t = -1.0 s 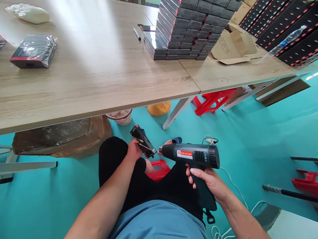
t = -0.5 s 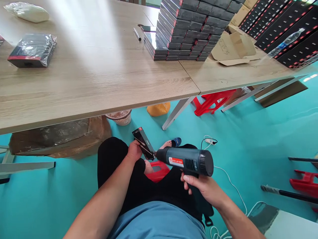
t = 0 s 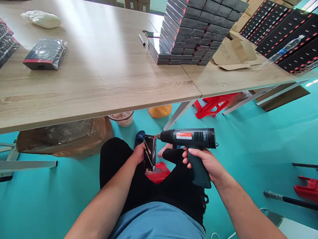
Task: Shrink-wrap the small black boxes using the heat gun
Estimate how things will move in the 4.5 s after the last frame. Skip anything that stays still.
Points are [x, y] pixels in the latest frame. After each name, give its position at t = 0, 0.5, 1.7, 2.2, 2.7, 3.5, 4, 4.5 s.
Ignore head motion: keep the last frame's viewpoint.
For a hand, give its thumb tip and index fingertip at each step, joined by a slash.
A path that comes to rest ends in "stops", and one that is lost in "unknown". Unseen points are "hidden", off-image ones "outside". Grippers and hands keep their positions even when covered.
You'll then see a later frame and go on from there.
dark heat gun with red label: [191, 139] [184, 138] [185, 163] [195, 159] [195, 152] [176, 151] [185, 133] [178, 142]
small black box in plastic film: [150, 152] [150, 152] [145, 146] [143, 146] [146, 152] [149, 147] [150, 150] [148, 154]
left hand: [148, 148]/[150, 146] [147, 147]/[149, 146] [142, 141]/[143, 140] [140, 135]/[148, 137] [146, 140]/[156, 143] stops
right hand: [187, 149]/[184, 150] [182, 154]/[181, 156] [181, 180]/[180, 184] [196, 170]/[189, 170] [195, 160]/[190, 159] [178, 166]/[176, 167] [180, 152]/[181, 156] [178, 155]/[175, 154]

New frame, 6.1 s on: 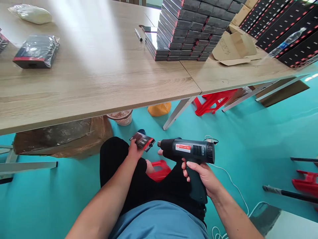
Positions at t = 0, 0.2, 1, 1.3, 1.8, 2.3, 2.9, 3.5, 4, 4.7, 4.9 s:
dark heat gun with red label: [189, 151] [188, 150] [187, 152] [188, 156] [187, 136] [180, 148] [184, 160] [194, 151] [184, 147] [189, 136] [195, 139]
small black box in plastic film: [143, 141] [141, 143] [142, 143] [143, 142] [149, 150] [147, 148] [143, 143] [148, 141] [148, 142] [151, 141] [149, 140]
left hand: [137, 139]/[139, 135] [137, 140]/[139, 136] [138, 142]/[139, 139] [139, 141]/[138, 140] [146, 148]/[148, 144] [144, 146]/[144, 143] [139, 142]/[140, 139] [146, 144]/[147, 139] [148, 147]/[149, 140] [146, 146]/[147, 139] [145, 144]/[147, 138]
right hand: [185, 161]/[180, 161] [186, 160]/[181, 160] [183, 167]/[181, 170] [185, 170]/[181, 170] [186, 147]/[182, 148] [181, 164]/[181, 165] [182, 174]/[181, 178] [193, 161]/[189, 160] [185, 159]/[181, 158] [183, 147]/[182, 149] [196, 147]/[192, 148]

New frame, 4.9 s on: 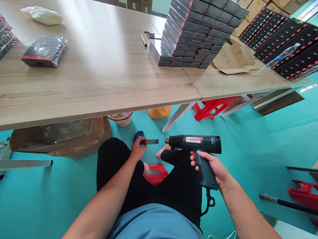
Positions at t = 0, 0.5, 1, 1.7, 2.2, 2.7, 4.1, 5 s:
dark heat gun with red label: [196, 144] [192, 146] [184, 143] [180, 149] [190, 145] [187, 149] [173, 148] [185, 148]
right hand: [196, 152]/[192, 153] [191, 155]/[187, 156] [179, 158]/[177, 159] [178, 160]/[175, 160] [185, 157]/[182, 156] [186, 158]/[183, 158] [175, 162]/[173, 163] [183, 162]/[180, 162]

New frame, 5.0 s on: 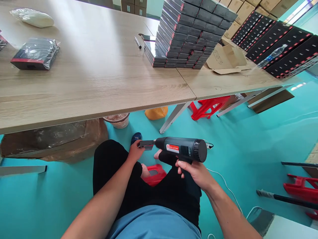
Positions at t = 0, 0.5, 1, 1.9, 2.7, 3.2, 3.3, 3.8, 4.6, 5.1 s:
dark heat gun with red label: [182, 148] [172, 157] [184, 154] [183, 136] [179, 134] [180, 134] [182, 138] [178, 137] [179, 154] [184, 159]
small black box in plastic film: [146, 145] [141, 148] [141, 153] [146, 152] [145, 154] [145, 152] [146, 153] [145, 153] [141, 147] [139, 145]
left hand: [145, 149]/[146, 144] [138, 144]/[144, 141] [142, 138]/[152, 143] [143, 140]/[152, 144] [144, 140]/[153, 145] [144, 141]/[153, 143] [143, 141]/[153, 143] [144, 141]/[153, 144] [132, 140]/[137, 140] [136, 143]/[139, 140]
right hand: [180, 162]/[177, 162] [171, 177]/[172, 177] [183, 164]/[180, 164] [176, 148]/[174, 150] [172, 149]/[174, 152] [178, 150]/[178, 154] [178, 153]/[178, 155] [174, 156]/[176, 160] [171, 171]/[169, 174] [182, 173]/[178, 173]

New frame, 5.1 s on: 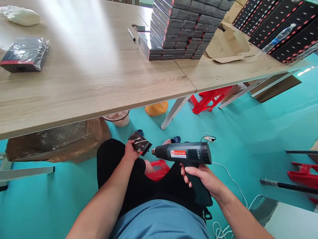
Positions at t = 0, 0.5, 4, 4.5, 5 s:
dark heat gun with red label: [185, 153] [179, 134] hidden hidden [198, 146]
small black box in plastic film: [140, 143] [146, 149] hidden hidden hidden
small black box in plastic film: [25, 54] [25, 54] [3, 72] [28, 59] [151, 142]
left hand: [137, 141]/[139, 137] [143, 145]/[145, 142] [70, 61]/[32, 39] outside/[44, 52] [153, 145]/[151, 139]
right hand: [183, 168]/[180, 168] [176, 147]/[174, 149] unknown

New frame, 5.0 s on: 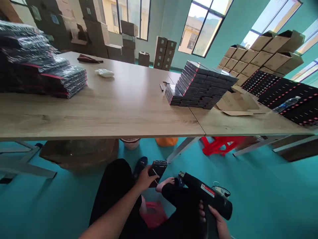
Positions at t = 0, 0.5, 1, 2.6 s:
dark heat gun with red label: [208, 195] [214, 193] [195, 186] [198, 203]
small black box in plastic film: [157, 173] [161, 177] [160, 181] [151, 175]
left hand: [159, 177]/[158, 170] [161, 181]/[159, 177] [160, 184]/[159, 182] [151, 167]/[153, 172]
right hand: [211, 208]/[205, 207] [213, 211]/[207, 208] [196, 202]/[191, 199] [202, 221]/[196, 222]

